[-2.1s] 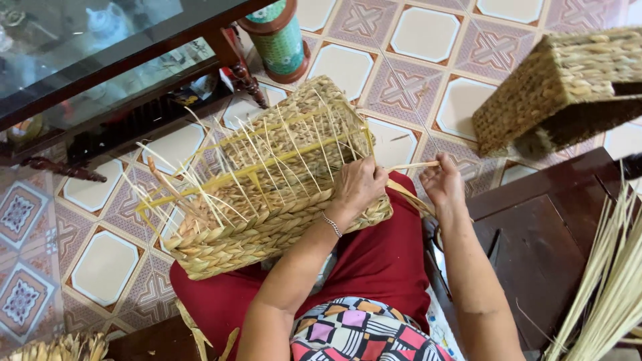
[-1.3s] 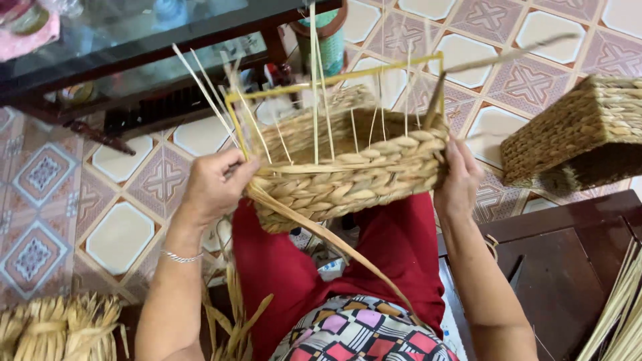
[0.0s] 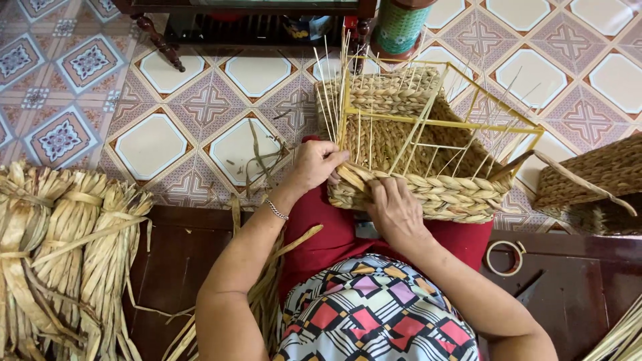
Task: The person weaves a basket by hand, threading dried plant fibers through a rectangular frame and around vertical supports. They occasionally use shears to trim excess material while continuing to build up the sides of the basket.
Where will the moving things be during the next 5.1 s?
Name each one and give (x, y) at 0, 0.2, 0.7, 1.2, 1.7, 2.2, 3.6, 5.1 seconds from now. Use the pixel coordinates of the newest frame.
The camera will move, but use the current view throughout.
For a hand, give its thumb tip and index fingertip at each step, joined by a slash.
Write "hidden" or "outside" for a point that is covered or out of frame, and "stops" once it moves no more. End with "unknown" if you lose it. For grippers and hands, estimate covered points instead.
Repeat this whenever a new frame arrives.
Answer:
long dried fiber strand: (353, 178) (351, 183) (408, 237) (400, 245) (384, 230) (390, 242) (417, 226) (369, 204)
left hand: (346, 154)/(338, 168) (348, 157)/(336, 170) (348, 167)/(343, 152) (369, 187)/(368, 170) (357, 174)/(360, 171) (359, 162)/(367, 151) (372, 179)/(384, 162) (360, 217)/(359, 207)
right hand: (363, 205)/(371, 182) (373, 202)/(371, 189) (398, 180)/(392, 179) (394, 174)/(388, 170) (386, 179)/(399, 169) (376, 212)/(394, 192) (413, 177)/(414, 184) (382, 210)/(383, 204)

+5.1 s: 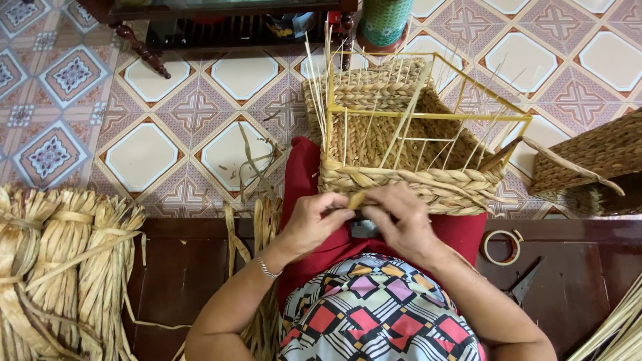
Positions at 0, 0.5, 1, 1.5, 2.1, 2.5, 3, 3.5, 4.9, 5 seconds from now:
long dried fiber strand: (358, 200) (412, 216) (372, 187) (366, 190) (387, 187) (382, 178) (433, 223) (435, 218) (438, 227) (438, 227)
long dried fiber strand: hidden (565, 240) (473, 197) (473, 200) (483, 208) (500, 182) (531, 175) (505, 178) (445, 192) (445, 192)
left hand: (350, 213)/(349, 203) (356, 173)/(356, 160) (359, 181)/(352, 183) (360, 172)/(354, 175) (365, 169)/(374, 157) (374, 190)/(382, 171) (381, 183)/(375, 180) (375, 174)/(374, 173) (397, 136)/(396, 130) (398, 136)/(396, 131)
right hand: (371, 205)/(372, 198) (567, 160)/(563, 162) (379, 178)/(388, 174) (370, 181)/(378, 176) (397, 198)/(403, 186) (409, 179)/(403, 164) (406, 173)/(415, 167) (394, 174)/(415, 173) (417, 128)/(417, 133) (418, 129)/(419, 133)

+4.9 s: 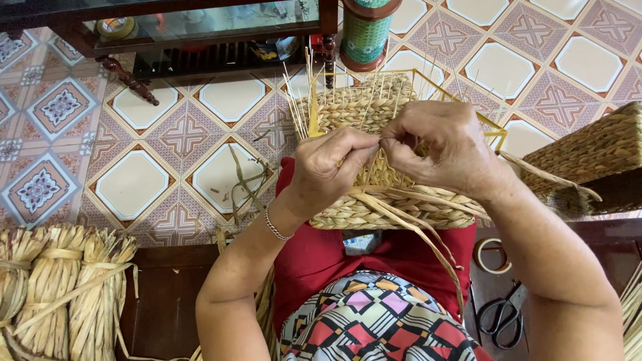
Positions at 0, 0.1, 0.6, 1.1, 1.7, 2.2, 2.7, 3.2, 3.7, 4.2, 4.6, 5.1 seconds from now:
unfinished woven basket with yellow frame: (396, 160) (396, 160) (396, 160) (396, 160) (396, 160) (411, 151) (415, 148) (418, 136) (390, 148) (375, 149) stops
black-handled shears: (507, 306) (507, 306) (507, 306) (507, 306) (507, 306) (507, 306) (507, 306) (542, 282) (530, 252) (356, 226) (359, 224) (368, 232)
long dried fiber strand: (421, 233) (421, 233) (421, 233) (421, 233) (421, 233) (444, 235) (455, 234) (452, 228) (419, 236) (364, 203) (354, 200) (358, 204)
thin pale splint: (379, 145) (380, 145) (377, 149) (389, 153) (327, 181) (351, 176) (313, 173) (308, 165) (308, 172) (314, 169) (318, 174) (312, 147)
left hand: (374, 146)/(372, 141) (375, 147)/(372, 142) (377, 146)/(375, 142) (384, 152)/(379, 147) (271, 156)/(281, 153) (369, 191)/(368, 178) (350, 183)/(349, 179) (349, 175)/(346, 171) (340, 180)/(338, 178) (336, 179)/(331, 179) (336, 181)/(331, 181) (336, 172)/(333, 174)
right hand: (392, 138)/(392, 142) (393, 138)/(394, 143) (391, 141)/(390, 149) (401, 147)/(395, 154) (477, 153)/(471, 155) (493, 174)/(487, 176) (523, 272)/(520, 275) (492, 305)/(509, 305) (514, 284)/(543, 270) (418, 252)/(415, 215) (411, 245)/(409, 210) (416, 246)/(411, 213)

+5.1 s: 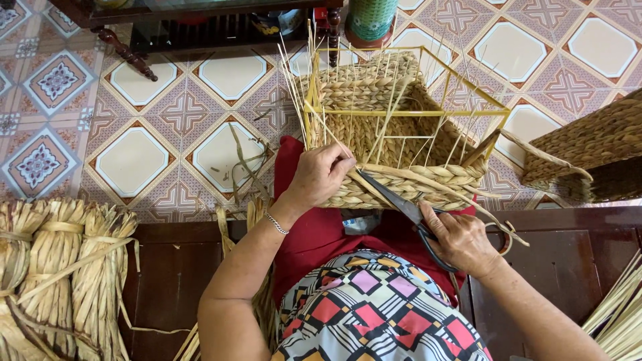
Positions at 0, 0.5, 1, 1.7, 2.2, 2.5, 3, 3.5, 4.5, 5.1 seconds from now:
black-handled shears: (414, 214) (420, 207) (427, 211) (500, 280) (464, 269) stops
long dried fiber strand: (376, 191) (381, 194) (379, 194) (413, 216) (413, 216) (417, 216) (419, 216) (353, 198) (419, 223) (354, 220)
long dried fiber strand: (436, 186) (436, 186) (436, 186) (436, 186) (436, 186) (423, 179) (486, 127) hidden hidden hidden
thin pale splint: (329, 132) (343, 138) (325, 120) (303, 130) (309, 138) (361, 136) (326, 144) (323, 149) (332, 163) (339, 189)
left hand: (353, 159)/(349, 160) (359, 170)/(353, 170) (345, 155)/(342, 160) (326, 157)/(330, 149) (327, 162)/(333, 163) (358, 172)/(356, 175) (345, 178)/(345, 180) (337, 184)/(337, 185) (349, 186)/(351, 182) (340, 206)/(342, 205)
right hand: (427, 234)/(424, 201) (412, 229)/(423, 194) (425, 238)/(430, 205) (498, 295)/(521, 297) (506, 262)/(519, 262) (418, 191)/(429, 175) (400, 115)/(410, 106) (378, 237)/(370, 222) (373, 121)/(378, 111) (359, 214)/(372, 190)

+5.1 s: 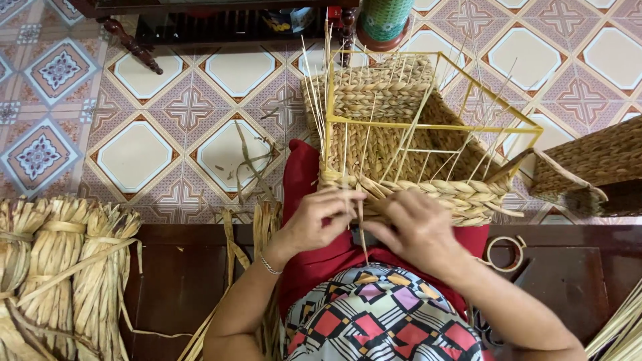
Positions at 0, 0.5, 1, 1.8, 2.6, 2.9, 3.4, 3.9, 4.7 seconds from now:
long dried fiber strand: (362, 231) (362, 195) (361, 198) (366, 189) (374, 184) (374, 185) (434, 206) (431, 192) (435, 222)
thin pale splint: (347, 198) (325, 162) (349, 201) hidden hidden (350, 204) (360, 211) (349, 140) hidden
left hand: (348, 215)/(350, 215) (346, 174)/(346, 169) (351, 190)/(355, 182) (357, 171)/(352, 167) (353, 177)/(352, 174) (350, 188)/(352, 183) (355, 189)/(354, 185) (357, 163)/(352, 147) (374, 172)/(383, 155)
right hand: (368, 226)/(383, 202) (370, 210)/(372, 202) (362, 213)/(364, 205) (377, 203)/(380, 196) (383, 187)/(391, 184) (383, 186)/(391, 182) (360, 180)/(372, 179) (380, 203)/(384, 193) (412, 177)/(416, 168)

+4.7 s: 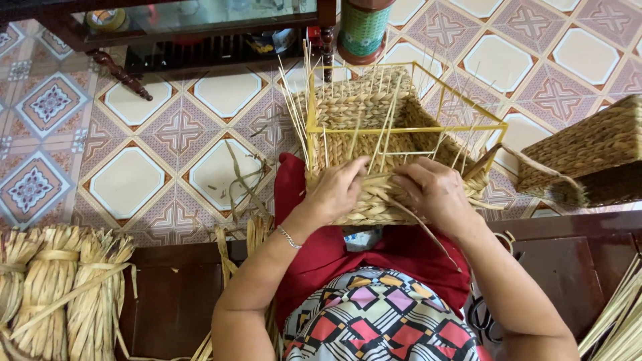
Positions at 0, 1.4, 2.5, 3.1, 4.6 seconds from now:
unfinished woven basket with yellow frame: (398, 149) (396, 147) (391, 147) (393, 148) (375, 149)
long dried fiber strand: (421, 223) (384, 191) hidden hidden hidden
long dried fiber strand: hidden hidden (438, 248) (452, 259) (431, 239)
left hand: (360, 179)/(367, 162) (360, 170)/(362, 148) (379, 187)/(380, 173) (376, 173)/(376, 159) (366, 180)/(373, 168)
right hand: (395, 181)/(398, 172) (392, 197)/(407, 186) (413, 181)/(416, 173) (404, 197)/(415, 191) (380, 166)/(373, 158)

